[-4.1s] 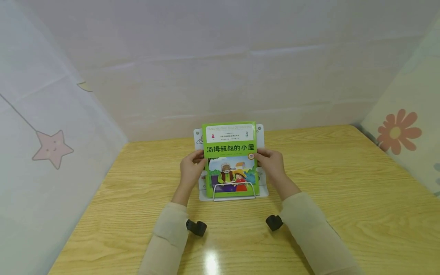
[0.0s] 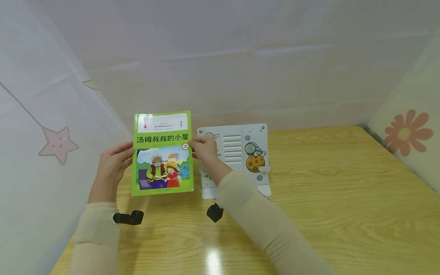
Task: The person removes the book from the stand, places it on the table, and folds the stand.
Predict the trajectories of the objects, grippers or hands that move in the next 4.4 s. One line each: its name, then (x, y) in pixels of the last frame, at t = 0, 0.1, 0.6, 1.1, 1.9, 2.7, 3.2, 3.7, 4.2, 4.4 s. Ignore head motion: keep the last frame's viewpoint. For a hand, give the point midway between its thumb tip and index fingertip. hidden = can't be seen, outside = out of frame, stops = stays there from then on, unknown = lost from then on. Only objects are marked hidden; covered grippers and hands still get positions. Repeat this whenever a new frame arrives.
green children's book: (162, 153) (162, 156) (160, 166) (158, 172) (159, 182) (159, 186) stops
left hand: (134, 146) (134, 149) (138, 158) (140, 166) (140, 174) (141, 177) (140, 180) (132, 177) (140, 158) (147, 151)
right hand: (193, 141) (192, 143) (188, 154) (185, 163) (187, 175) (190, 181) (187, 181) (180, 172) (188, 150) (195, 140)

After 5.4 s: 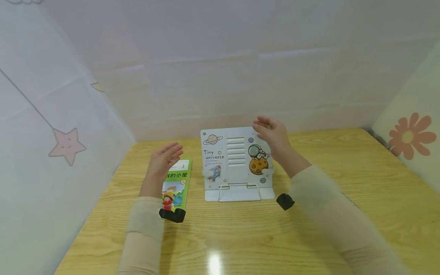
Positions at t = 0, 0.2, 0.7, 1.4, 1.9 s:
left hand: (182, 145) (188, 146) (200, 154) (211, 161) (209, 162)
right hand: (260, 121) (272, 126) (279, 142) (273, 154) (273, 155)

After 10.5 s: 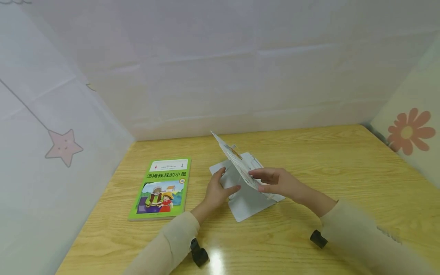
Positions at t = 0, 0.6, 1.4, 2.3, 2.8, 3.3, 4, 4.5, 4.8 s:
white folding book stand with space cartoons: (243, 178) (243, 178) (244, 178) (248, 178) (251, 175) stops
left hand: (237, 177) (236, 179) (235, 182) (235, 183) (236, 182) (238, 183) (237, 184) (235, 176) (235, 154)
right hand: (259, 181) (258, 187) (261, 189) (266, 185) (273, 180) (279, 178) (279, 177) (277, 178) (276, 178)

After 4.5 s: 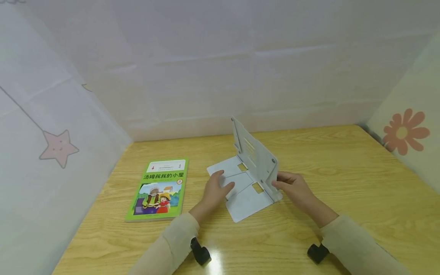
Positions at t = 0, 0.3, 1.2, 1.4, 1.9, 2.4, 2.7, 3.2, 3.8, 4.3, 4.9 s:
white folding book stand with space cartoons: (252, 173) (251, 174) (243, 178) (240, 178) (236, 180) (233, 183) (232, 185) (233, 188) stops
left hand: (233, 176) (233, 155) (232, 148) (227, 152) (216, 166) (212, 178) (210, 183) (206, 193) (206, 197) stops
right hand: (275, 178) (273, 179) (261, 187) (257, 190) (250, 199) (246, 205) (245, 208) (243, 212) (243, 207) (263, 177) (278, 184)

